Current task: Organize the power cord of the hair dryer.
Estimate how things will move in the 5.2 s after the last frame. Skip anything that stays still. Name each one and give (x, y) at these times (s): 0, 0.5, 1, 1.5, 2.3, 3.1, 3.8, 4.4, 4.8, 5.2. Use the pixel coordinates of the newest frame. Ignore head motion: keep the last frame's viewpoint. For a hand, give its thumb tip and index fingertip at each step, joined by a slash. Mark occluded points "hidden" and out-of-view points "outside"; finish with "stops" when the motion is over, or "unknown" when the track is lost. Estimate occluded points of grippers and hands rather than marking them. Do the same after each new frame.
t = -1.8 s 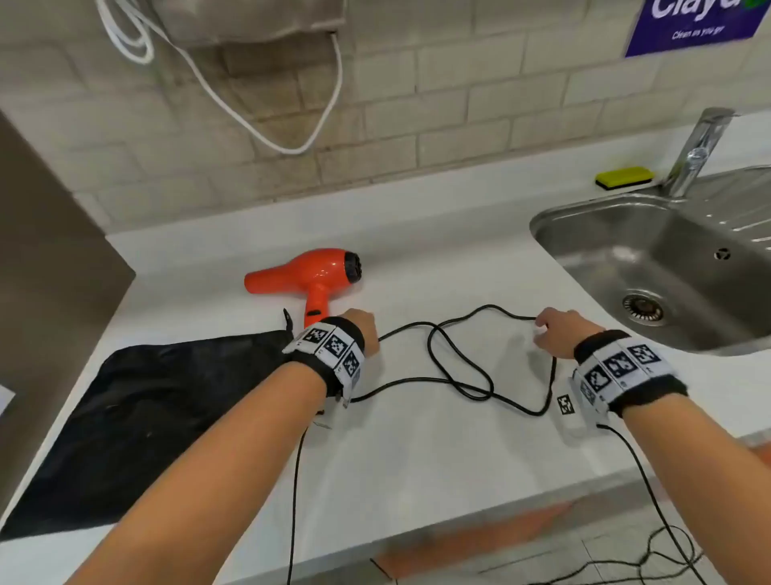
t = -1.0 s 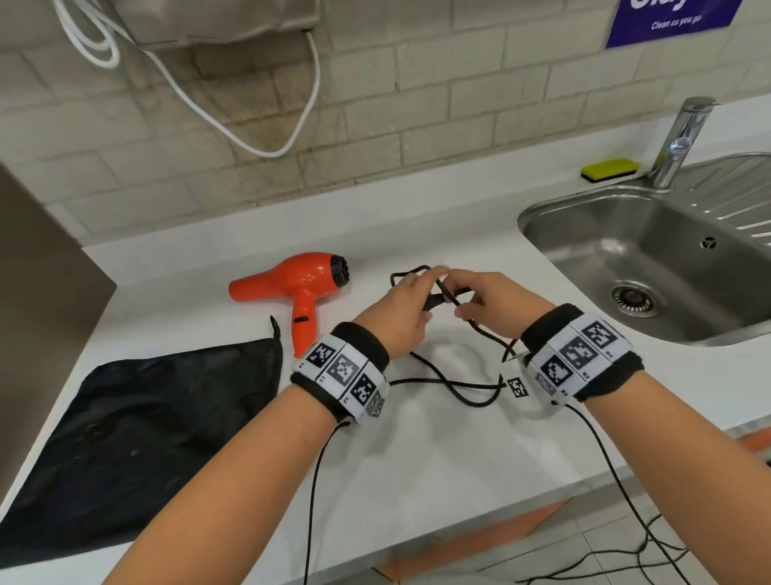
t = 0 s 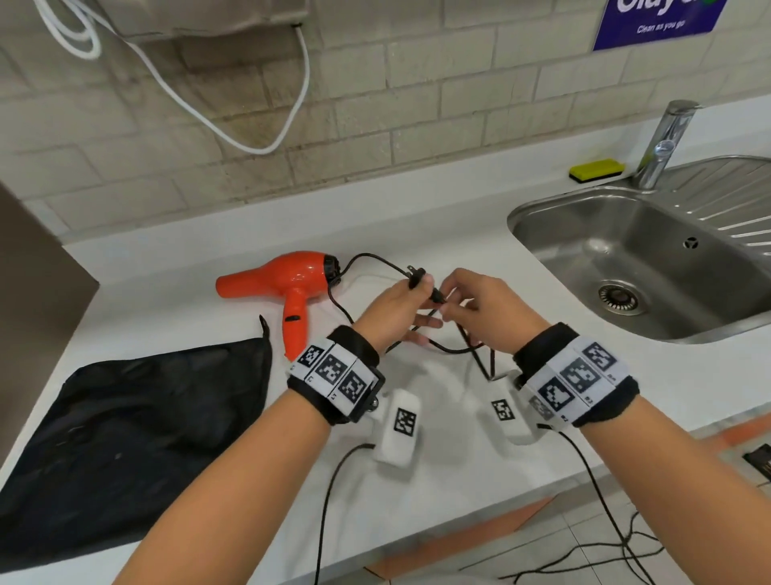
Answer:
orange hair dryer: (292, 276) (292, 276) (292, 276) (292, 276) (292, 276) (292, 276) (292, 276) (284, 273) (304, 291) (306, 316)
black power cord with plug: (416, 308) (381, 312) (369, 304) (373, 293) (354, 288) (392, 289) (415, 300) (409, 292) (394, 280) (380, 247)
left hand: (430, 273)/(441, 288) (286, 239)/(281, 235) (254, 239)/(247, 242) (238, 201)/(230, 200) (246, 205)/(229, 192) (316, 337)/(316, 328) (281, 352)/(300, 340) (288, 355)/(313, 333) (297, 277)/(312, 263) (309, 256)/(313, 245)
right hand: (440, 304)/(438, 296) (420, 312)/(400, 302) (401, 307)/(408, 308) (440, 306)/(451, 310) (464, 271)/(459, 260) (405, 284)/(385, 271) (364, 389)/(357, 382) (367, 334)/(361, 343) (366, 258)/(355, 250) (381, 192)/(371, 192)

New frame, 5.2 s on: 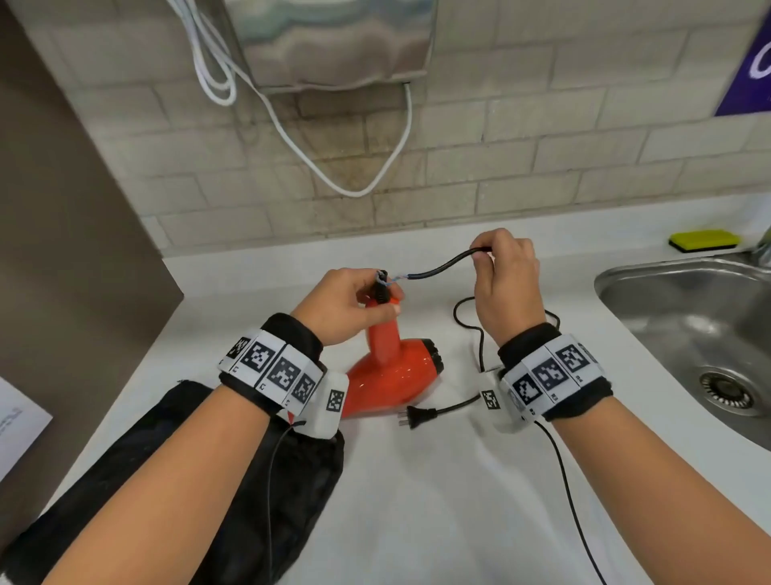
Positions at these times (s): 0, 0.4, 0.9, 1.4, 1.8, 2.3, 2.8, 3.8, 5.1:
orange hair dryer: (388, 375) (397, 350) (404, 361) (410, 360) (400, 364) stops
black power cord with plug: (470, 308) (445, 276) (462, 286) (459, 217) (412, 276) (413, 242) (425, 231) (397, 232) (422, 239)
left hand: (394, 308)/(403, 299) (402, 282)/(404, 269) (423, 284)/(436, 238) (426, 197)/(432, 223) (365, 192)/(397, 189) (394, 176)/(436, 202) (413, 192)/(439, 223) (379, 193)/(417, 206) (407, 196)/(422, 230)
right hand: (481, 252)/(468, 250) (443, 269)/(424, 269) (461, 233)/(450, 249) (435, 191)/(439, 205) (417, 312)/(410, 280) (417, 247)/(398, 233) (441, 199)/(425, 208) (416, 325)/(400, 268) (423, 213)/(410, 211)

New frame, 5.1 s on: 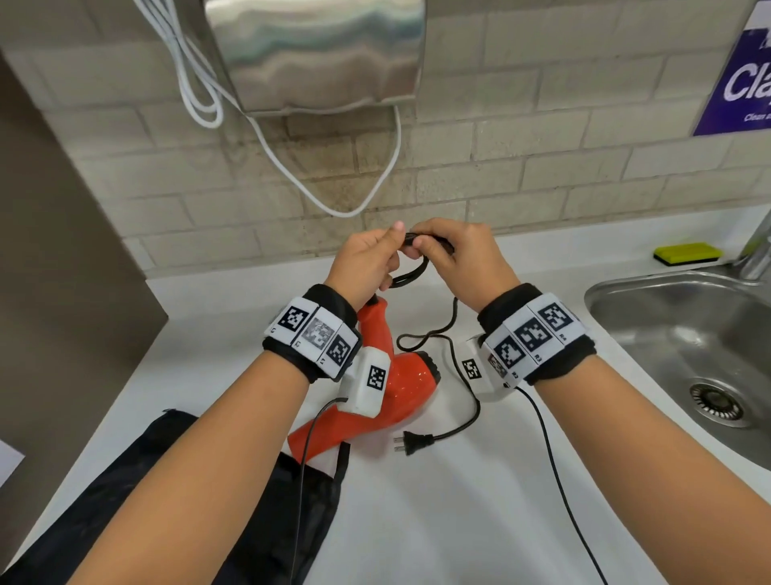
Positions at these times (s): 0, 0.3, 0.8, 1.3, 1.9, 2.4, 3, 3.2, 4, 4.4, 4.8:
black power cord with plug: (416, 263) (422, 266) (426, 270) (432, 279) (423, 265) (409, 257) (421, 261) (415, 262) (413, 287) (414, 280) (399, 266)
left hand: (399, 221)/(415, 255) (403, 220)/(420, 254) (402, 224)/(419, 259) (408, 226)/(424, 264) (413, 230)/(427, 260) (397, 223)/(413, 249) (429, 253)/(443, 246) (412, 245)/(424, 251) (381, 231)/(394, 251) (392, 230)/(401, 252) (373, 221)/(388, 246)
right hand: (416, 238)/(402, 235) (424, 302)/(431, 320) (448, 451)/(439, 435) (452, 305)/(445, 311) (441, 263)/(451, 262) (405, 276)/(415, 283) (425, 261)/(412, 227) (412, 269)/(401, 262) (433, 302)/(415, 269) (397, 283)/(381, 276) (503, 315)/(490, 322)

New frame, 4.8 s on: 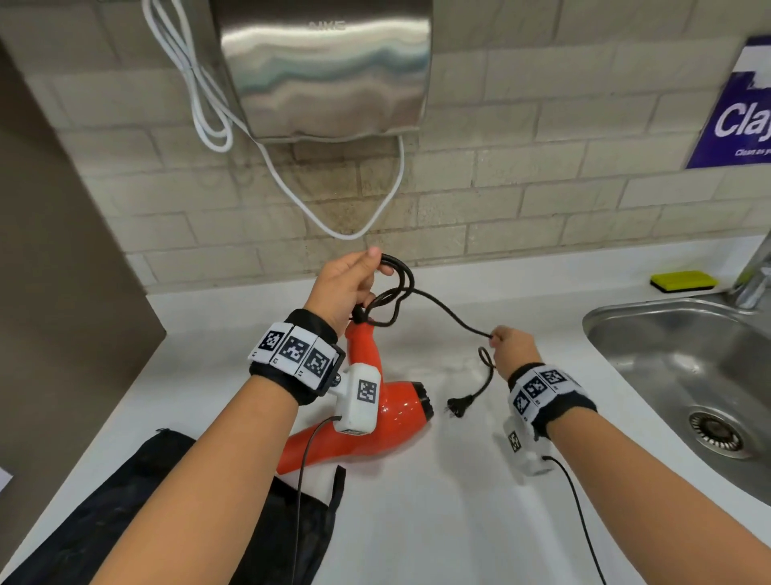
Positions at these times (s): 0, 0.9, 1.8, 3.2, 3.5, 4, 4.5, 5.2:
orange hair dryer: (382, 420) (380, 421) (377, 423) (366, 422) (368, 423) stops
black power cord with plug: (400, 289) (426, 300) (390, 295) (398, 296) (403, 293) (390, 293) (391, 296) (394, 304)
left hand: (375, 247)/(390, 272) (388, 251)/(400, 279) (362, 247)/(377, 275) (391, 267)/(390, 295) (406, 275)/(406, 300) (385, 255)/(391, 279) (391, 253)/(385, 285) (384, 255)/(391, 283)
right hand: (502, 340)/(489, 347) (383, 320)/(373, 309) (491, 358)/(486, 360) (432, 260)/(422, 268) (432, 233)/(423, 240) (407, 294)/(396, 293) (395, 313)/(380, 292) (461, 405)/(437, 395)

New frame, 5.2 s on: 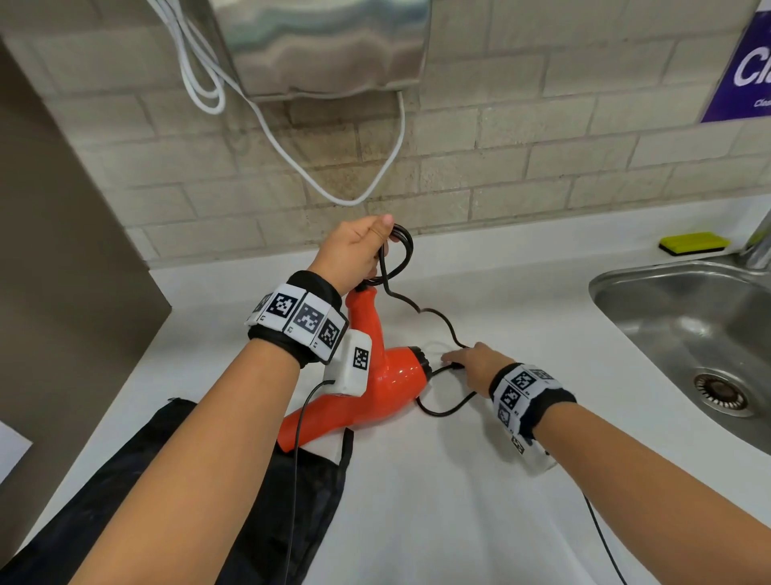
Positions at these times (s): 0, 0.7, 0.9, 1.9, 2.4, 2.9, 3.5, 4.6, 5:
black power cord with plug: (398, 268) (405, 268) (407, 265) (412, 284) (398, 282) (406, 275) (401, 270) stops
left hand: (387, 215)/(395, 243) (394, 213)/(397, 242) (390, 212)/(391, 242) (402, 220)/(414, 245) (372, 211)/(380, 242) (391, 214)/(404, 239) (386, 209)/(395, 238) (400, 225)/(412, 237) (402, 232)/(414, 235)
right hand: (467, 368)/(442, 360) (458, 276)/(448, 275) (427, 271)/(427, 267) (416, 261)/(409, 236) (485, 346)/(481, 345) (409, 279)/(404, 275) (483, 328)/(476, 307) (404, 282)/(392, 277) (392, 292)/(380, 296)

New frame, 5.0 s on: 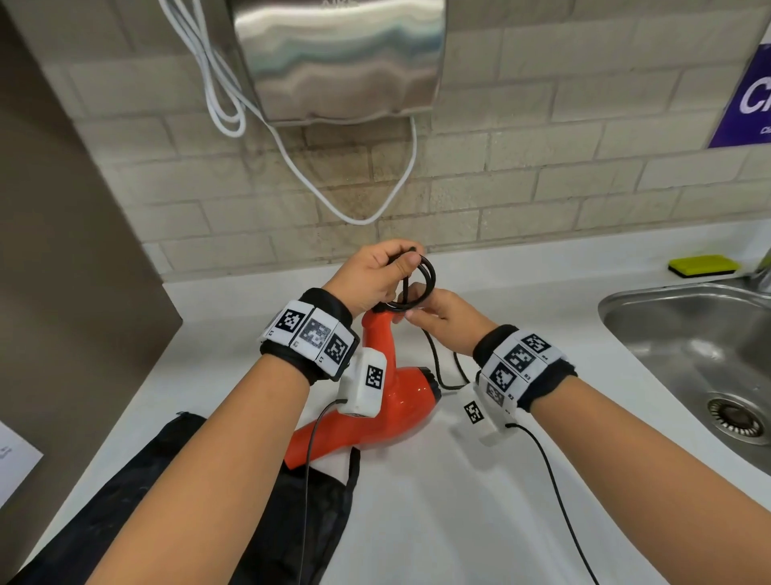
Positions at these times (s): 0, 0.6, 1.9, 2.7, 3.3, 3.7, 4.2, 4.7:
black power cord with plug: (413, 286) (421, 281) (428, 269) (461, 268) (425, 270) (404, 265) (427, 268) (422, 274)
left hand: (414, 253)/(426, 257) (422, 266)/(437, 269) (413, 254)/(428, 241) (428, 253)/(447, 238) (394, 240)/(407, 233) (384, 238)/(401, 236) (398, 241)/(416, 240) (403, 244)/(418, 243)
right hand: (403, 311)/(391, 315) (440, 235)/(433, 239) (466, 357)/(464, 349) (418, 269)/(445, 255) (444, 318)/(438, 331) (487, 368)/(489, 373) (438, 316)/(417, 293) (432, 298)/(418, 295)

